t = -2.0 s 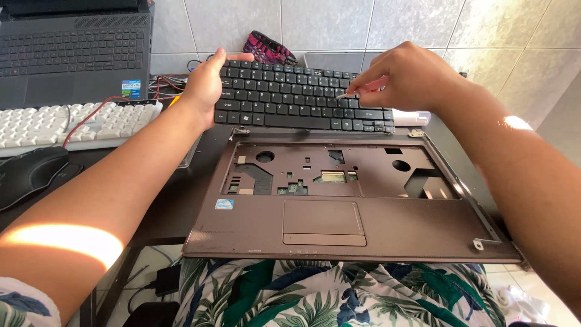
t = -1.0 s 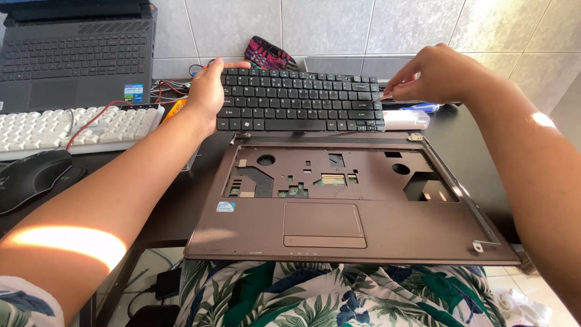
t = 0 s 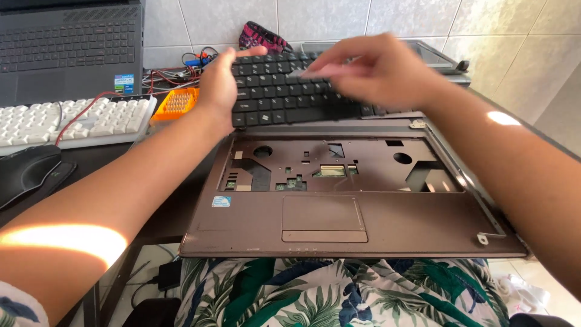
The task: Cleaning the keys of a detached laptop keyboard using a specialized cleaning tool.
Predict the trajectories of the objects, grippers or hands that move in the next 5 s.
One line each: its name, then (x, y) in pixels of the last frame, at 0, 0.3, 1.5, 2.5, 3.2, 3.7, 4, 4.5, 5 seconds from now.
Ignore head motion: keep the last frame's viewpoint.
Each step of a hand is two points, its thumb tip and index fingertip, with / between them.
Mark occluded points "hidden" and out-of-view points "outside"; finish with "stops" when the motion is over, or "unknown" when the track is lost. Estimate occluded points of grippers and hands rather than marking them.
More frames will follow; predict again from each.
black laptop keyboard: (318, 88) (336, 101) (332, 101) (333, 99) (333, 100) (334, 99) (333, 99) (331, 96) (321, 96)
small pink cleaning tool: (322, 72) (296, 101) (271, 101) (265, 102) (269, 105) (281, 107) (287, 105) (299, 102) (314, 100)
left hand: (229, 52)/(264, 50) (246, 60)/(278, 59) (236, 49)/(282, 49) (235, 44)/(276, 59) (237, 47)/(272, 64) (237, 43)/(273, 63) (236, 39)/(273, 60) (232, 36)/(271, 58) (227, 36)/(260, 59)
right hand: (336, 78)/(314, 74) (310, 104)/(280, 106) (285, 105)/(264, 103) (280, 101)/(261, 103) (290, 105)/(270, 106) (302, 106)/(280, 107) (310, 104)/(286, 107) (315, 102)/(291, 109) (322, 103)/(301, 107)

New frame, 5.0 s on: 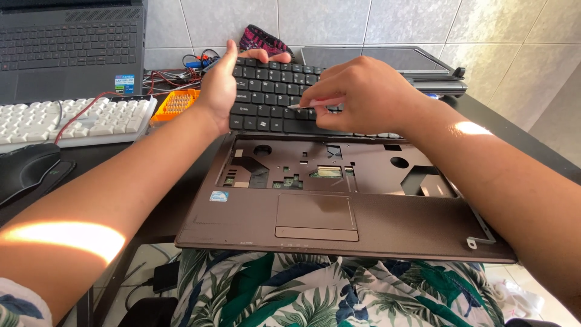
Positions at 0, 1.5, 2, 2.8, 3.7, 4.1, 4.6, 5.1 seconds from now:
black laptop keyboard: (322, 100) (297, 91) (294, 91) (319, 102) (325, 102) (321, 101) (315, 96) (303, 96)
small pink cleaning tool: (316, 104) (388, 96) (396, 102) (267, 117) (294, 119) (308, 116) (329, 107) (356, 102)
left hand: (231, 39)/(263, 63) (235, 47)/(237, 59) (233, 47)/(237, 58) (230, 46)/(271, 69) (251, 44)/(274, 73) (244, 49)/(269, 69) (237, 45)/(258, 63) (229, 50)/(245, 64)
right hand: (324, 106)/(303, 110) (392, 93)/(387, 102) (407, 94)/(405, 102) (284, 117)/(264, 118) (308, 122)/(282, 125) (320, 122)/(295, 125) (339, 115)/(320, 118) (366, 106)/(347, 110)

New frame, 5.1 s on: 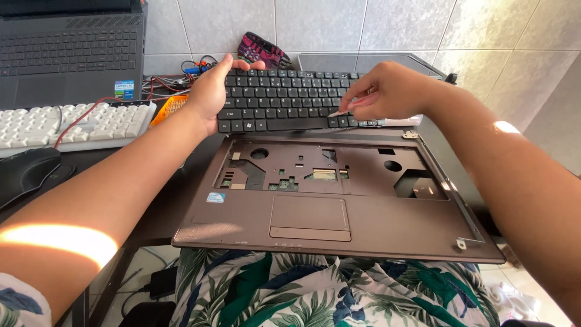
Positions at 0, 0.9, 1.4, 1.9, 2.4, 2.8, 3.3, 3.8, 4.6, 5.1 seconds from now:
black laptop keyboard: (301, 101) (301, 102) (301, 101) (319, 105) stops
small pink cleaning tool: (352, 106) (390, 109) (376, 92) (296, 124) (291, 122) (291, 137) (302, 123) (301, 131) (309, 130) (318, 119)
left hand: (230, 56)/(246, 69) (231, 56)/(246, 69) (230, 57)/(246, 68) (232, 54)/(272, 77) (236, 57)/(276, 78) (237, 57)/(277, 76) (239, 58)/(278, 78) (236, 59)/(273, 77) stops
right hand: (362, 110)/(344, 114) (398, 106)/(394, 113) (382, 91)/(375, 94) (286, 127)/(275, 133) (287, 125)/(274, 125) (293, 138)/(276, 144) (304, 127)/(285, 130) (307, 130)/(288, 141) (314, 132)/(298, 142) (325, 120)/(311, 134)

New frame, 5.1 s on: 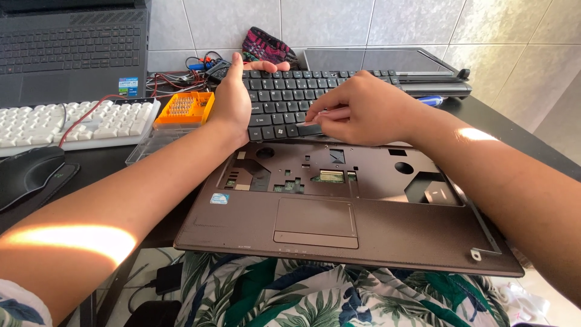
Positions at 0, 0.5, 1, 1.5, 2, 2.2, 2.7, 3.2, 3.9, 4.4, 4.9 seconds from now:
black laptop keyboard: (323, 103) (320, 102) (311, 101) stops
small pink cleaning tool: (323, 117) (352, 100) (360, 106) (359, 110) (368, 104) (363, 108) (363, 124) (373, 104) (382, 101) (382, 113) (390, 111)
left hand: (236, 55)/(276, 74) (234, 55)/(268, 69) (229, 56)/(260, 69) (229, 62)/(259, 71) (228, 61)/(255, 68) (227, 60)/(254, 67) (226, 62)/(255, 69) (226, 58)/(252, 67) (225, 58)/(253, 67) (225, 57)/(255, 69) (227, 59)/(257, 69)
right hand: (331, 119)/(316, 133) (357, 97)/(348, 104) (367, 102)/(357, 110) (369, 109)/(357, 126) (380, 99)/(367, 113) (377, 103)/(365, 117) (369, 120)/(364, 129) (384, 97)/(373, 113) (394, 93)/(381, 106) (392, 103)/(382, 115) (401, 100)/(393, 111)

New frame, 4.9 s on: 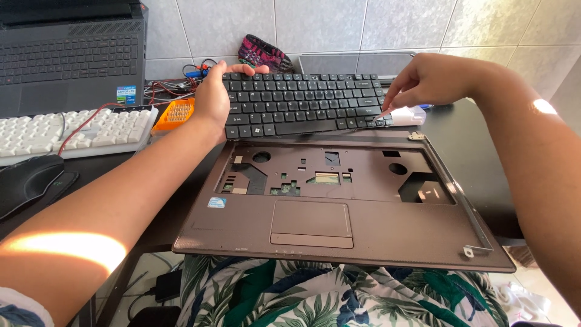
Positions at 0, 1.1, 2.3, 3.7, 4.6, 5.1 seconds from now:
black laptop keyboard: (304, 104) (301, 105) (303, 106) (293, 95) (299, 104) (298, 102)
small pink cleaning tool: (383, 114) (382, 105) (383, 114) (380, 99) (389, 111) (371, 96)
left hand: (222, 66)/(252, 75) (222, 66)/(248, 74) (224, 64)/(249, 75) (245, 72)/(207, 79) (253, 76)/(211, 78) (251, 74)/(209, 78)
right hand: (393, 103)/(386, 114) (391, 99)/(386, 111) (392, 107)/(385, 120) (390, 93)/(381, 105) (391, 103)/(391, 113) (378, 91)/(369, 102)

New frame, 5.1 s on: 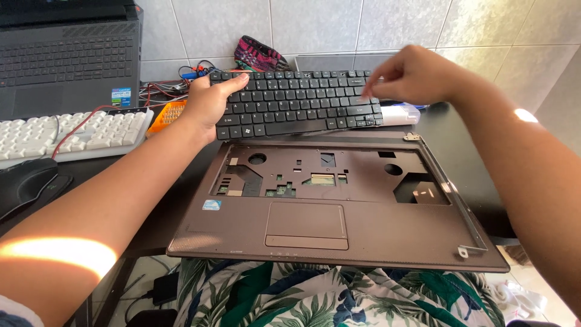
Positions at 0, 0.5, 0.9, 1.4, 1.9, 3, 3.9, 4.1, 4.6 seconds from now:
black laptop keyboard: (295, 103) (298, 100) (303, 98) (315, 106) (316, 107) (318, 109) (316, 108) stops
small pink cleaning tool: (368, 96) (351, 66) (335, 73) (294, 95) (274, 74) (274, 97) (277, 110) (275, 111) (279, 118)
left hand: (248, 75)/(206, 80) (248, 70)/(225, 76) (238, 56)/(232, 81) (231, 66)/(243, 74) (228, 68)/(232, 73) (226, 74)/(237, 82) (222, 71)/(230, 86) stops
right hand: (374, 92)/(366, 102) (365, 67)/(349, 73) (338, 72)/(327, 77) (296, 93)/(288, 105) (282, 72)/(270, 80) (284, 96)/(273, 103) (289, 107)/(281, 116) (287, 108)/(281, 118) (286, 117)/(280, 123)

